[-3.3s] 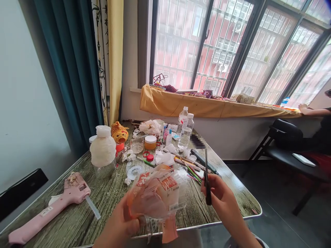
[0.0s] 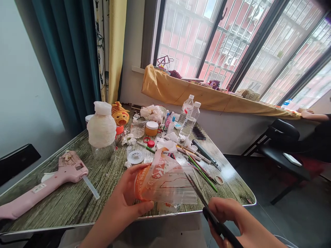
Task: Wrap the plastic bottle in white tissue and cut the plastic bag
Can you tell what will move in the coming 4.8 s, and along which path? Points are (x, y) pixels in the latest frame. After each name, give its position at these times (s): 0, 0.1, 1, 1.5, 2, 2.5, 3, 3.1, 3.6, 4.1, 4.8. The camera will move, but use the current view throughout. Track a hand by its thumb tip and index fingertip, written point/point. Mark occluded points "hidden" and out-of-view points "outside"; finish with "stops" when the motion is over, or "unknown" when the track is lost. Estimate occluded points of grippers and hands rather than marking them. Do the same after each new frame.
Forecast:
clear plastic cup with orange label: (162, 181) (162, 181) (161, 182) (161, 183) (161, 186) (162, 184) (161, 185) (162, 186) (162, 187) (162, 190) (163, 195)
black-handled scissors: (208, 209) (208, 209) (209, 212) (212, 213) (212, 216) (205, 212) (209, 213) (210, 215) (208, 213) (210, 215) (218, 218)
left hand: (155, 199)/(146, 167) (155, 199)/(146, 168) (153, 201)/(144, 170) (154, 199)/(148, 168) (149, 189)/(147, 161) (150, 187)/(149, 164) (151, 185)/(149, 165) (151, 185)/(150, 165) (153, 187)/(151, 166) (152, 188)/(152, 167) (152, 190)/(154, 169)
right hand: (213, 244)/(219, 233) (213, 246)/(218, 234) (227, 247)/(222, 234) outside/(228, 233) (222, 243)/(228, 234) (217, 245)/(216, 234) (218, 239)/(225, 232) (219, 239)/(227, 232) (208, 246)/(220, 231) (214, 240)/(226, 232) (229, 246)/(234, 233)

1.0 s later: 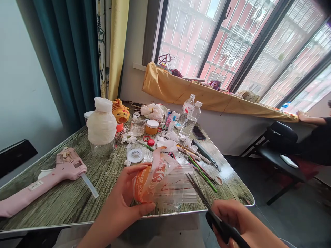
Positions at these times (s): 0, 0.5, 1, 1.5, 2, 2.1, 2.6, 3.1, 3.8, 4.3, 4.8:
clear plastic cup with orange label: (162, 181) (162, 183) (161, 185) (162, 183) (162, 184) (162, 185) (162, 186) (162, 190) (163, 195) (163, 194) (160, 194)
black-handled scissors: (210, 212) (213, 213) (212, 216) (207, 213) (209, 213) (210, 215) (209, 213) (210, 215) (218, 219) (214, 212) (212, 215)
left hand: (153, 201)/(144, 169) (154, 199)/(149, 166) (149, 189)/(147, 160) (150, 186)/(149, 163) (152, 184)/(149, 163) (152, 185)/(150, 164) (153, 186)/(151, 165) (152, 187)/(152, 166) (153, 189)/(154, 168) (152, 188)/(154, 167) (148, 183)/(151, 162)
right hand: outside/(223, 235) outside/(229, 233) (223, 244)/(229, 234) (220, 247)/(217, 235) (219, 239)/(225, 232) (220, 239)/(227, 233) (209, 247)/(220, 232) (215, 241)/(226, 232) (229, 246)/(235, 233) (221, 241)/(229, 229) (216, 236)/(231, 232)

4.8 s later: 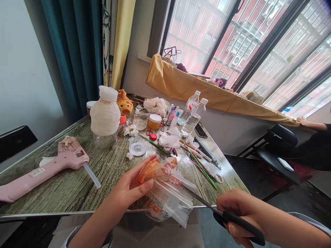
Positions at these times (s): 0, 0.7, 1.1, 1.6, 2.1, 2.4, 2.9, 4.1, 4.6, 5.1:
clear plastic cup with orange label: (163, 188) (165, 188) (165, 189) (165, 191) (164, 194) (164, 195) (164, 195) (165, 194) (165, 196) (164, 201)
black-handled scissors: (215, 211) (206, 208) (204, 208) (206, 211) (207, 215) (208, 214) (209, 213) (223, 217) (239, 215) (237, 213)
left hand: (153, 177)/(155, 156) (157, 178)/(157, 160) (155, 178)/(157, 159) (156, 181)/(159, 161) (155, 182)/(160, 163) (156, 183)/(161, 163) (157, 184)/(161, 164) (155, 183)/(160, 163) (156, 186)/(160, 164) (157, 187)/(162, 165)
right hand: (220, 233)/(233, 229) (214, 230)/(215, 229) (216, 230)/(213, 228) (212, 246)/(217, 226) outside/(223, 227) outside/(224, 227) outside/(221, 224) outside/(236, 228) outside/(259, 228) outside/(256, 219)

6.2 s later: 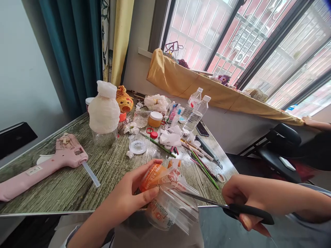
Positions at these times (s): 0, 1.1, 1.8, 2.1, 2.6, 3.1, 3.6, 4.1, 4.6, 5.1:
black-handled scissors: (226, 207) (222, 206) (220, 210) (217, 209) (214, 208) (215, 209) (214, 209) (213, 206) (210, 205) (210, 202)
right hand: (241, 240)/(244, 219) outside/(237, 214) (228, 240)/(236, 223) (228, 241)/(232, 220) (229, 247)/(230, 217) (224, 243)/(230, 218) (216, 234)/(231, 218) (220, 242)/(227, 214) (213, 230)/(226, 216) (213, 230)/(225, 212)

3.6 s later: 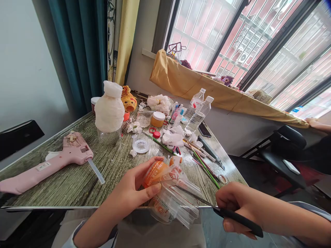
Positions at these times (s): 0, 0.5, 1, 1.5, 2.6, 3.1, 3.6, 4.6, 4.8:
clear plastic cup with orange label: (169, 189) (169, 190) (169, 188) (169, 188) (170, 191) (170, 191) (170, 188) (169, 182) (168, 177)
black-handled scissors: (216, 209) (215, 205) (212, 205) (212, 202) (211, 201) (211, 197) (217, 196) (214, 185) (227, 180)
left hand: (161, 183)/(163, 159) (161, 186)/(164, 161) (162, 184)/(163, 159) (161, 184)/(163, 159) (163, 187)/(165, 162) (165, 187)/(166, 163) (167, 185)/(165, 161) (166, 183)/(163, 160) (162, 178)/(158, 157)
right hand: (219, 233)/(233, 218) (222, 240)/(229, 214) (215, 229)/(228, 216) (215, 229)/(227, 212) (213, 223)/(226, 211) (216, 220)/(229, 206) (223, 223)/(236, 204) (225, 208)/(233, 189) (241, 206)/(250, 185)

